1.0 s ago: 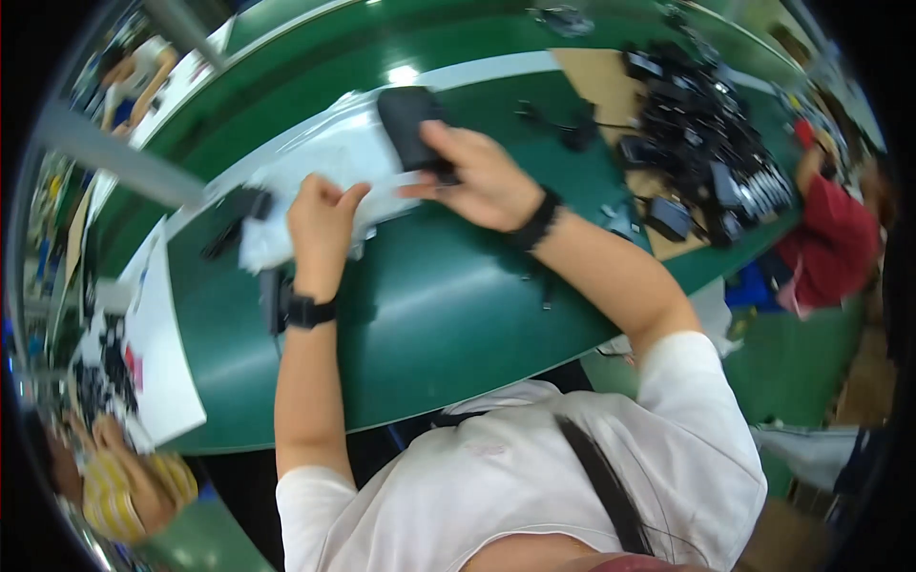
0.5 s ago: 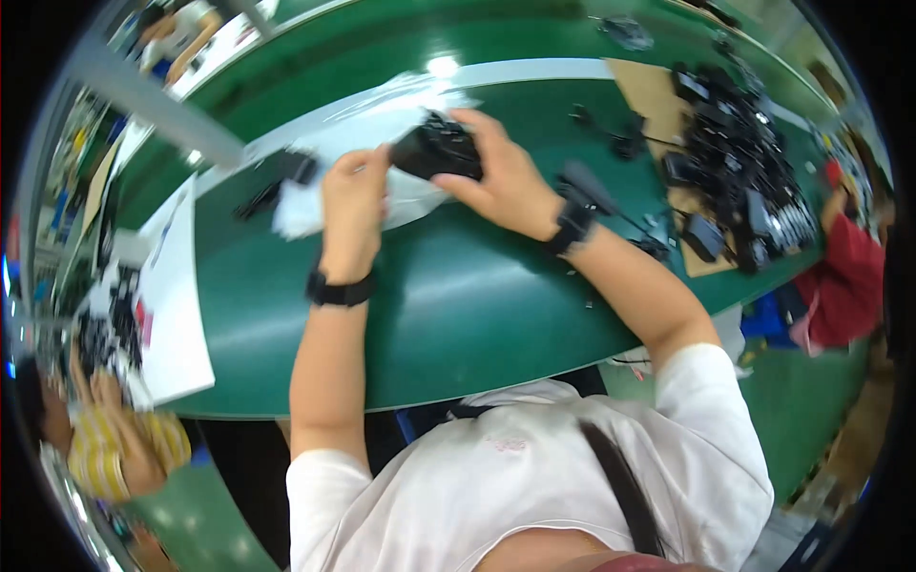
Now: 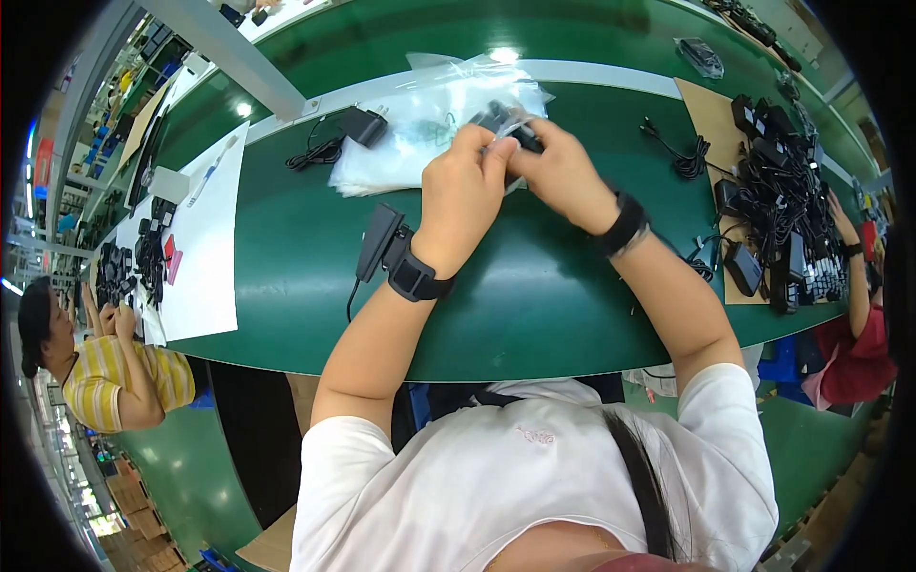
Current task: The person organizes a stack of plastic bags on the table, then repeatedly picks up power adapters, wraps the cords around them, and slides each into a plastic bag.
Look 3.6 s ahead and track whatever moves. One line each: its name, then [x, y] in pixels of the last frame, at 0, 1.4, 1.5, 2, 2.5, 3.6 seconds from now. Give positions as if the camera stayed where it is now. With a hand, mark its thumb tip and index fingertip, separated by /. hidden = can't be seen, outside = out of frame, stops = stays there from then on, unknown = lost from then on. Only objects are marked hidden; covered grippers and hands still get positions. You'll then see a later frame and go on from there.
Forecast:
black power adapter with wrapped cord: [510, 129] [464, 132] [464, 135] [425, 135] [456, 139] [478, 95]
clear plastic bag: [507, 147] [505, 141] [503, 147] [481, 103] [496, 109] [477, 85]
left hand: [512, 146]/[496, 150] [484, 134]/[491, 124] [489, 138]/[492, 124] [454, 131]/[447, 113] [462, 136]/[456, 109] [382, 127]/[410, 142]
right hand: [508, 156]/[510, 140] [488, 153]/[485, 120] [495, 156]/[492, 116] [529, 103]/[547, 57] [507, 111]/[483, 109] [494, 72]/[474, 68]

